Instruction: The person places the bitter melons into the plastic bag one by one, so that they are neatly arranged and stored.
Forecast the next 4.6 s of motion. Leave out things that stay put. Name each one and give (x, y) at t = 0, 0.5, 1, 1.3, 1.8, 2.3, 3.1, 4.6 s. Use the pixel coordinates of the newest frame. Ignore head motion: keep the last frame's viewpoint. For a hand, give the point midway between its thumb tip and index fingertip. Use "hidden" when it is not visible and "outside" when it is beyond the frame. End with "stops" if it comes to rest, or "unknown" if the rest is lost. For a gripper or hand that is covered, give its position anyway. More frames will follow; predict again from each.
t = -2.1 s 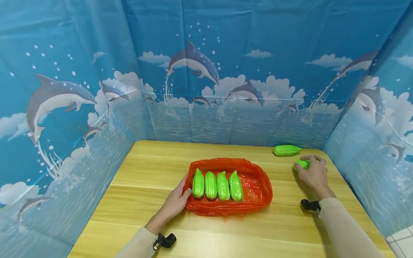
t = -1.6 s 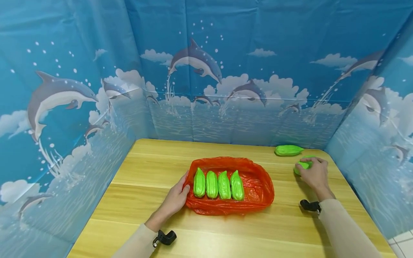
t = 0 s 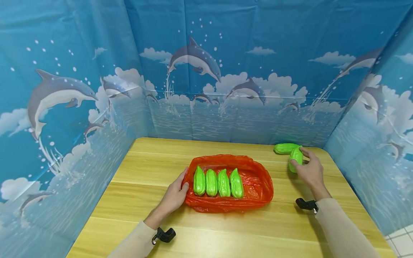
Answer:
green bitter melon: (296, 160) (292, 159) (286, 157) (283, 156) (277, 155) (272, 155) (264, 157) (225, 169)
right hand: (303, 152) (300, 151) (293, 150) (289, 149) (284, 148) (278, 149) (268, 150) (228, 162)

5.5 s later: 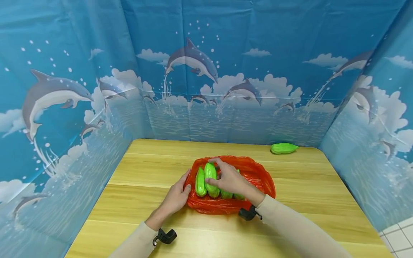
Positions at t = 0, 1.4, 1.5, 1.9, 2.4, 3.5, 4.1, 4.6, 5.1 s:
right hand: (213, 171) (213, 173) (214, 173) (220, 167) (230, 160) (254, 143) (270, 140) (279, 139) (284, 142)

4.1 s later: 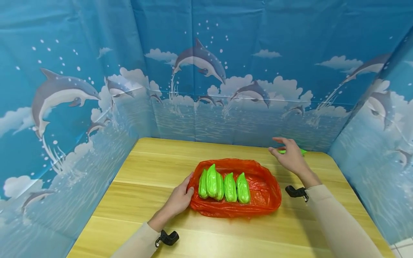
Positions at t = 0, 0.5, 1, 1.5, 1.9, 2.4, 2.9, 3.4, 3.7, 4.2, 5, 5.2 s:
green bitter melon: (292, 152) (292, 152) (292, 152) (288, 153) (287, 153) (288, 158) (288, 161) (288, 163) (288, 163) (286, 162) (280, 160) (278, 159)
right hand: (277, 143) (286, 143) (292, 146) (291, 149) (290, 151) (289, 155) (288, 159) (288, 160) (288, 161) (286, 161) (280, 160) (278, 160)

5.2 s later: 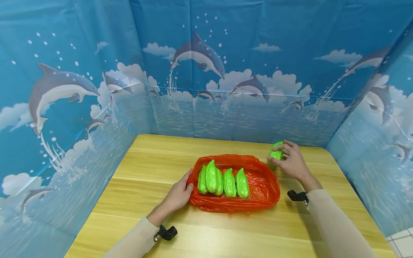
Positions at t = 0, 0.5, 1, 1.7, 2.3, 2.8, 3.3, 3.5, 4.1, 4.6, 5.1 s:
green bitter melon: (277, 154) (273, 154) (271, 153) (262, 159) (252, 165) (247, 171) (244, 173) (244, 173) (241, 176) (239, 178) (238, 179)
right hand: (277, 155) (273, 156) (271, 157) (263, 165) (252, 174) (248, 178) (245, 176) (244, 175) (241, 177) stops

